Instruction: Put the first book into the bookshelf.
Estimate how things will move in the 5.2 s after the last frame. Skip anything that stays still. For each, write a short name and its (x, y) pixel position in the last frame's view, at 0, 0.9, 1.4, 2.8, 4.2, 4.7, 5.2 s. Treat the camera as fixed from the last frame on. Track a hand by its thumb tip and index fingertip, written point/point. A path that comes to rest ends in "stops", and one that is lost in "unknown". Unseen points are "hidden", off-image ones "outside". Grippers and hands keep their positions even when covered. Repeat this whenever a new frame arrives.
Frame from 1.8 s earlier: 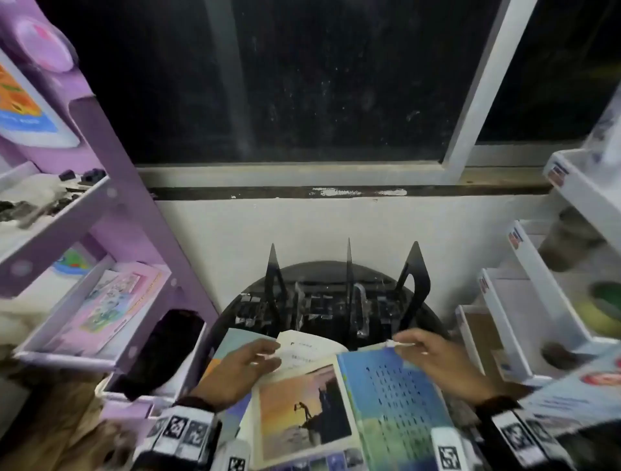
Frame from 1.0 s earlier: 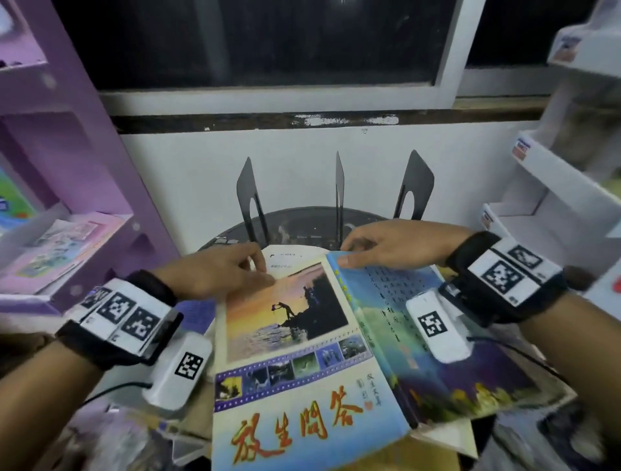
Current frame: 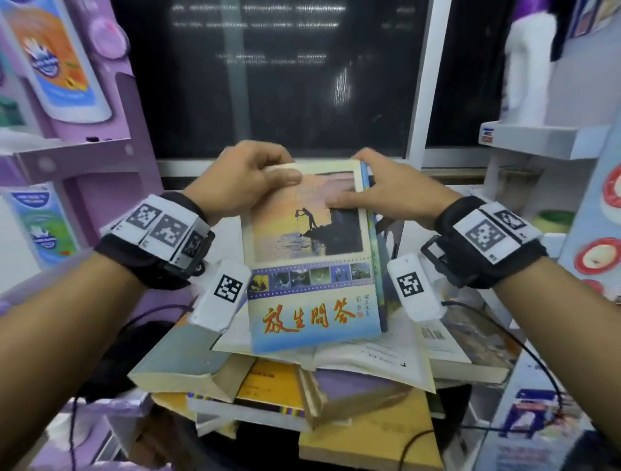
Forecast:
blue paperback with sunset cover: (310, 254) (303, 240) (295, 239) (294, 207) (264, 233) stops
left hand: (304, 173)/(296, 181) (281, 184)/(276, 170) (280, 176)/(276, 159) (262, 214)/(266, 208) (258, 225)/(260, 213) (261, 233)/(260, 214) (258, 235)/(258, 214)
right hand: (326, 198)/(347, 176) (314, 194)/(312, 160) (304, 210)/(291, 162) (302, 178)/(304, 169) (249, 214)/(257, 204) (252, 218)/(257, 210) (246, 213)/(260, 204)

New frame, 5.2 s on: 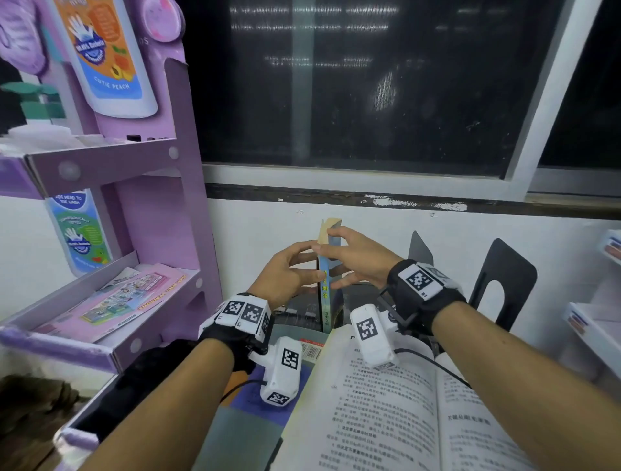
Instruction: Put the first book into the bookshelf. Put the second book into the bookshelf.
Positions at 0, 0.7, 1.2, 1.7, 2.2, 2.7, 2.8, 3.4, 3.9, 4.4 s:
blue paperback with sunset cover: (327, 275) (339, 280) stops
cream-yellow paperback: (432, 408) (432, 408) (432, 408) (432, 408) (425, 424) (423, 416) (423, 412) (416, 385) (442, 319) (443, 340)
left hand: (324, 276)/(323, 247) (323, 282)/(320, 263) (360, 359)/(350, 353) (420, 437)/(348, 353) (392, 429)/(345, 350) (392, 413)/(355, 359) (382, 405)/(357, 367) (347, 378)/(352, 322) (396, 330)/(380, 256) (415, 331)/(398, 266)
right hand: (312, 246)/(325, 232) (360, 276)/(365, 271) (503, 382)/(505, 373) (511, 424)/(506, 371) outside/(529, 429) (512, 406)/(513, 343) (507, 398)/(508, 333) (488, 355)/(493, 298) (499, 290)/(548, 231) (514, 284)/(518, 259)

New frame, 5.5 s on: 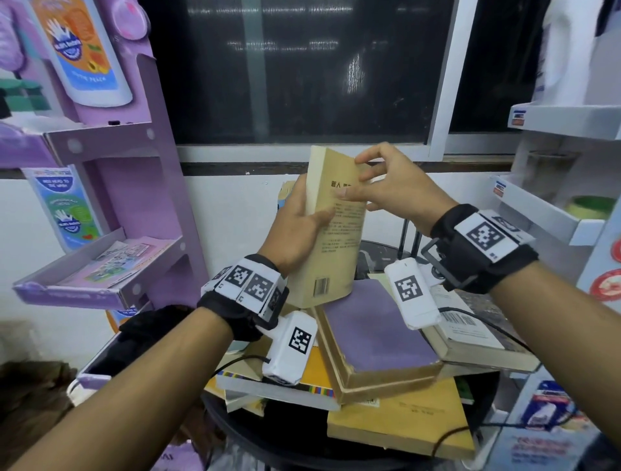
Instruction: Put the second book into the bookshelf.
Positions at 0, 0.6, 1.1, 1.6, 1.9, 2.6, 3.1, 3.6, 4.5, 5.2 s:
cream-yellow paperback: (330, 228) (326, 232) (335, 238) (342, 245) (339, 248) (353, 240) (345, 211) (311, 213) (298, 224) (294, 223)
left hand: (335, 206)/(331, 175) (312, 216)/(311, 195) (316, 213)/(309, 198) (328, 199)/(316, 187) (327, 190)/(317, 186) (308, 178)/(304, 168) (286, 191)/(283, 184) (288, 196)/(288, 191) stops
right hand: (333, 188)/(355, 163) (339, 209)/(360, 180) (352, 198)/(349, 170) (354, 208)/(340, 166) (343, 214)/(334, 171) (361, 197)/(357, 169) (353, 176)/(357, 147) (312, 189)/(314, 164) (290, 210)/(293, 193) (288, 225)/(292, 190)

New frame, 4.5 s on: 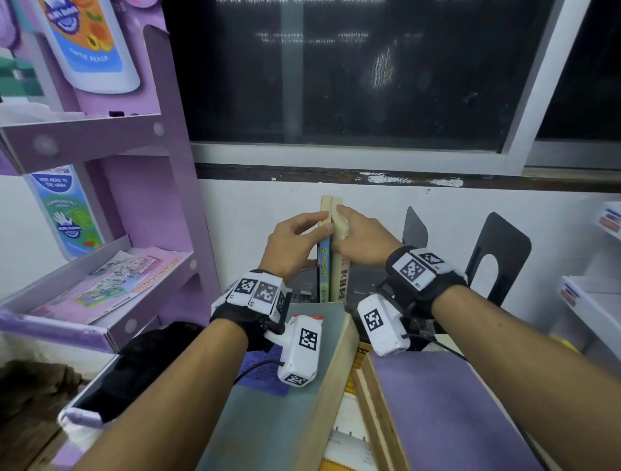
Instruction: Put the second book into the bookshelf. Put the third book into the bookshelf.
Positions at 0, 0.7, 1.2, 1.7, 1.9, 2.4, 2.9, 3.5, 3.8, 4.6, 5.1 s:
cream-yellow paperback: (340, 257) (337, 257) (334, 258) (338, 260) (344, 279) stops
thick gray-green book with orange band: (281, 393) (281, 393) (281, 393) (281, 393) (281, 393) (281, 393) (281, 393) (264, 377) (264, 378) (263, 356) (265, 314)
left hand: (329, 222)/(329, 212) (331, 228)/(329, 215) (327, 225)/(325, 215) (327, 226)/(328, 215) (320, 226)/(313, 217) (292, 282)/(278, 267) (258, 350)/(230, 373) (243, 386)/(220, 380) (241, 403)/(213, 397) (229, 399)/(229, 350) (210, 393)/(209, 291)
right hand: (333, 240)/(336, 215) (328, 261)/(334, 212) (324, 261)/(333, 209) (326, 267)/(341, 211) (327, 271)/(339, 230) (315, 311)/(338, 306) (295, 376)/(328, 345) (265, 415)/(307, 367) (264, 437)/(301, 380) (279, 437)/(301, 390) (255, 372)/(303, 309)

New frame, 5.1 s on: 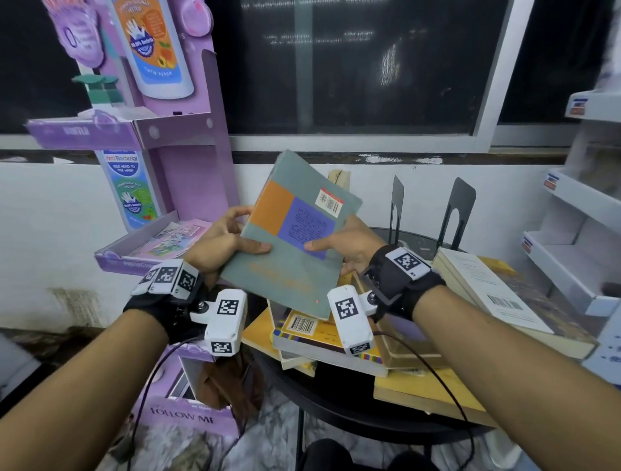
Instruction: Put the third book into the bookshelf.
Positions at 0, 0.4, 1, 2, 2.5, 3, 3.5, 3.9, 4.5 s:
thick gray-green book with orange band: (293, 233) (308, 218) (297, 238) (327, 245) (333, 245) (342, 243) (340, 243) (330, 244) (344, 216)
left hand: (270, 252)/(262, 212) (289, 257)/(274, 205) (290, 242)/(272, 193) (313, 194)/(326, 191) (330, 176)/(336, 175) (320, 170)/(309, 165) (324, 173)/(319, 170) (308, 167)/(314, 171) (295, 118)/(301, 113)
right hand: (292, 248)/(317, 229) (319, 228)/(361, 189) (306, 236)/(328, 177) (346, 209)/(346, 167) (318, 198)/(340, 166) (357, 203)/(346, 163) (335, 203)/(343, 161) (325, 203)/(335, 156) (346, 153)/(357, 119)

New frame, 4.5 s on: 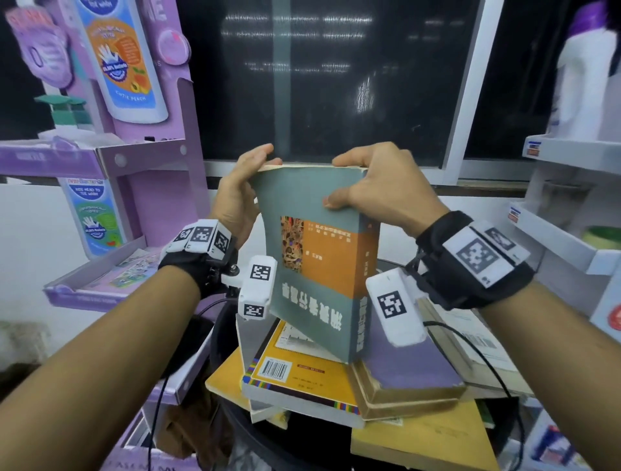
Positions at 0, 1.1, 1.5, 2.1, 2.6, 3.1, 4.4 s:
thick gray-green book with orange band: (318, 257) (357, 223) (343, 233) (331, 241) (330, 242) (328, 242) (323, 242)
left hand: (268, 156)/(275, 150) (330, 215)/(323, 204) (322, 217)/(320, 203) (330, 228)/(324, 207) (328, 239)/(318, 207) (322, 240)/(318, 209) (318, 238)/(311, 211)
right hand: (320, 194)/(331, 160) (362, 177)/(373, 164) (349, 197)/(354, 188) (326, 204)/(334, 197) (314, 210)/(329, 198) (322, 236)/(327, 196) (320, 233)/(324, 198)

